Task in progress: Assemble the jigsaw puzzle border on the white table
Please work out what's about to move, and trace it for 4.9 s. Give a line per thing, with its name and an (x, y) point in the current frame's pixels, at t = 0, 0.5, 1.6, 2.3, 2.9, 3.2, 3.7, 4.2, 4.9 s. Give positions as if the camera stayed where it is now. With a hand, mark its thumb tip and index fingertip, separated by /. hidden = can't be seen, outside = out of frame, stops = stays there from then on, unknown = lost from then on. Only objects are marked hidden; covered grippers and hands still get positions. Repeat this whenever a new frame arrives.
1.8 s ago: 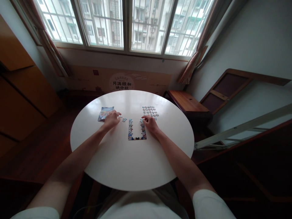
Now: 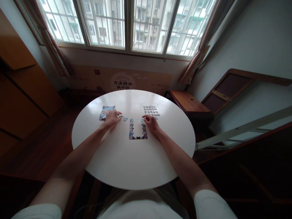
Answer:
left hand: (121, 118)/(122, 114) (120, 117)/(121, 114) (121, 116)/(122, 114) (125, 118)/(127, 117) (123, 119)/(125, 116) (122, 118)/(123, 119) (120, 117)/(125, 116) (119, 116)/(122, 113) (123, 118)/(126, 117)

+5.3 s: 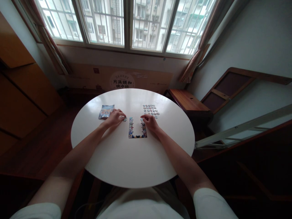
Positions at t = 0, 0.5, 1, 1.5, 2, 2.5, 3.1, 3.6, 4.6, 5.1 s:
small blue jigsaw piece: (125, 117) (125, 117) (125, 117) (128, 114) (132, 118) (136, 114) (132, 118) stops
left hand: (124, 117)/(126, 118) (123, 118)/(124, 118) (124, 118)/(124, 118) (126, 114)/(126, 114) (132, 119)/(131, 119) (130, 118)/(132, 114) (131, 121)/(133, 118) stops
right hand: (144, 118)/(140, 118) (143, 118)/(140, 118) (143, 118)/(140, 118) (142, 117)/(138, 117) (136, 121)/(133, 121) (138, 113)/(136, 114) (134, 118)/(132, 118) (136, 117)/(133, 117) stops

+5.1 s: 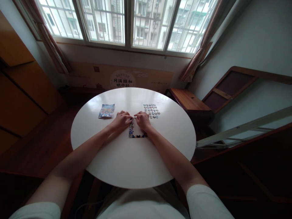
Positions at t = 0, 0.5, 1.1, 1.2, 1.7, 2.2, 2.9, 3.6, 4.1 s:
small blue jigsaw piece: (125, 120) (125, 120) (125, 120) (125, 120) (125, 120) (125, 120) (126, 120) (133, 119) (138, 116)
left hand: (132, 121)/(133, 119) (132, 121)/(132, 120) (125, 121)/(126, 118) (125, 122)/(126, 119) (119, 118)/(123, 113) (125, 120)/(126, 119) (126, 123)/(126, 121) (133, 119)/(133, 118) (135, 125)/(137, 121)
right hand: (137, 117)/(133, 116) (135, 119)/(133, 120) (143, 116)/(139, 115) (143, 116)/(139, 114) (143, 116)/(139, 113) (142, 116)/(138, 115) (140, 117)/(136, 115) (134, 118)/(133, 119) (140, 115)/(138, 115)

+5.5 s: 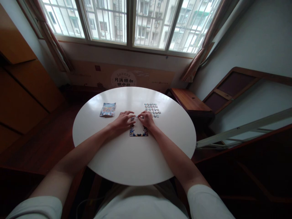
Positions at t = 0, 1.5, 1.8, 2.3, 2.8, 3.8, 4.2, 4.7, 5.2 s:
small blue jigsaw piece: hidden (131, 112) (134, 114) (142, 111) (141, 116) stops
left hand: (135, 122)/(137, 116) (131, 114)/(129, 114) (137, 115)/(135, 115) (138, 121)/(139, 116) (139, 122)/(139, 118) stops
right hand: (139, 117)/(137, 117) (138, 114)/(135, 113) (135, 115)/(133, 114) (144, 111)/(142, 110) (141, 114)/(140, 113) (146, 114)/(143, 113) (144, 115)/(143, 115) stops

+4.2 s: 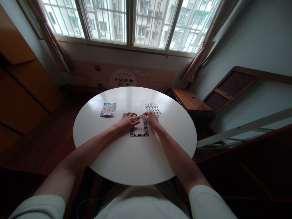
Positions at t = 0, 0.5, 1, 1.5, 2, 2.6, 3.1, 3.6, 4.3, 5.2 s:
partly assembled jigsaw border: (139, 126) (139, 126) (139, 126) (139, 126) (139, 126) (139, 126) (139, 126) (139, 126) (139, 125) (133, 115)
left hand: (140, 122)/(141, 118) (140, 122)/(141, 118) (140, 122)/(141, 118) (136, 117)/(136, 118) (138, 122)/(141, 119) (139, 122)/(141, 118) (139, 122)/(141, 118) (139, 130)/(141, 118) (138, 136)/(141, 119) (132, 123)/(130, 113)
right hand: (145, 115)/(143, 115) (145, 115)/(143, 115) (145, 116)/(142, 117) (145, 116)/(142, 117) (146, 116)/(143, 116) (146, 116)/(143, 116) (145, 117)/(142, 117) (148, 114)/(146, 113) (146, 115)/(145, 115) (139, 119)/(137, 116)

